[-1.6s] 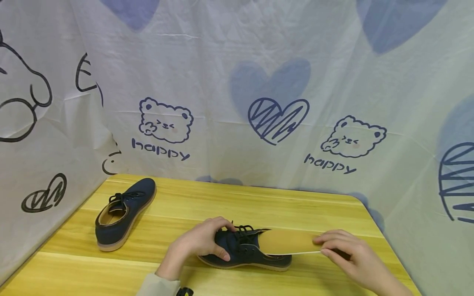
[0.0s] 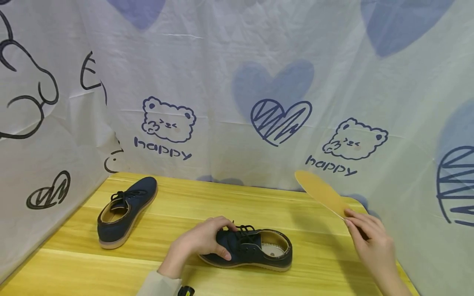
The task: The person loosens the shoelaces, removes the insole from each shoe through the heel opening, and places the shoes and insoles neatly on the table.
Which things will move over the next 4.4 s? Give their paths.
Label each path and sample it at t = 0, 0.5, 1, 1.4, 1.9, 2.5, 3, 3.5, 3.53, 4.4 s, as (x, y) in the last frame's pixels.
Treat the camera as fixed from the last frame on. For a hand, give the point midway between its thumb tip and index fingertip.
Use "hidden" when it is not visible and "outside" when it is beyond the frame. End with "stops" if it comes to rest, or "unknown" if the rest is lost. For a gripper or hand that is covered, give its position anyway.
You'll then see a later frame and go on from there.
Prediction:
tan insole: (326, 197) (344, 196) (354, 204) (356, 215) (359, 221) stops
right hand: (338, 216) (350, 211) (358, 215) (357, 220) (351, 228) (339, 207) (297, 207) (262, 228) (261, 230) (256, 238)

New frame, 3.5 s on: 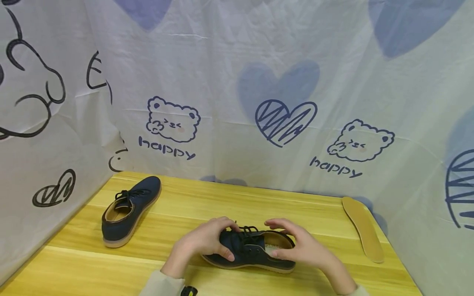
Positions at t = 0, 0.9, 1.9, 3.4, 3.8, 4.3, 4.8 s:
navy lace-up shoe: (250, 252) (251, 251) (239, 248) (207, 208) stops
left hand: (237, 241) (236, 238) (224, 228) (197, 199) (191, 192) (157, 178) (144, 194)
right hand: (265, 231) (259, 239) (245, 249) (209, 205) unknown

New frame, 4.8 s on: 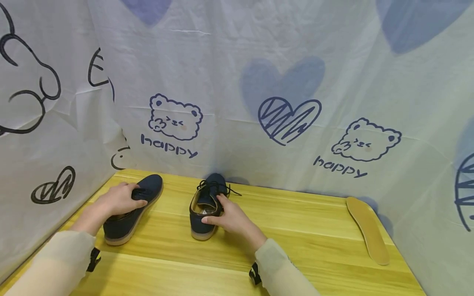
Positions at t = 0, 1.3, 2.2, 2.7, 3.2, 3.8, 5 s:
navy lace-up shoe: (133, 210) (146, 236) (168, 252) (170, 252) (181, 256) (191, 269) (246, 256)
left hand: (146, 192) (158, 212) (177, 230) (180, 235) (179, 242) (186, 254) (240, 243)
right hand: (210, 202) (206, 217) (178, 256) (173, 255) (192, 260) (214, 263) (256, 227)

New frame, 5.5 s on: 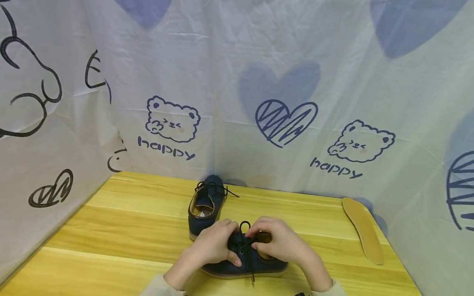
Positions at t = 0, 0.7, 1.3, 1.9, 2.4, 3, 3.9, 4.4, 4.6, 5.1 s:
right hand: (246, 237) (246, 237) (246, 235) (248, 230) (250, 228) (252, 225) (254, 220) (256, 216) (257, 215) (261, 211)

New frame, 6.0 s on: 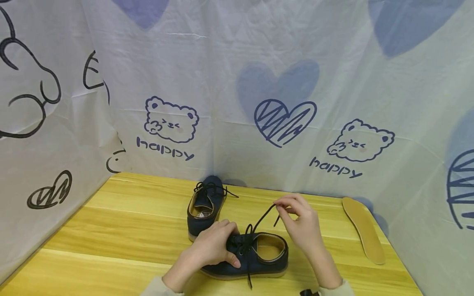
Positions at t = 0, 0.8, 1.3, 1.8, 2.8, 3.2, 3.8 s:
right hand: (272, 202) (282, 209) (283, 218) (283, 213) (253, 216) (246, 222) (247, 222)

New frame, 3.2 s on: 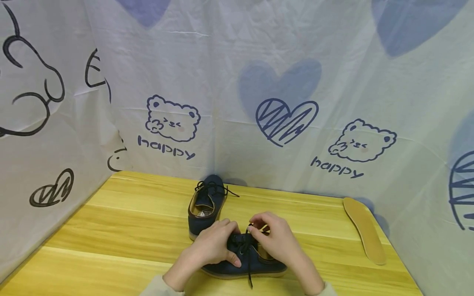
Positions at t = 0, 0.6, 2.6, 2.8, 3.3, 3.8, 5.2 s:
right hand: (247, 221) (248, 221) (276, 271) (277, 271) (273, 252) (251, 238) (245, 235)

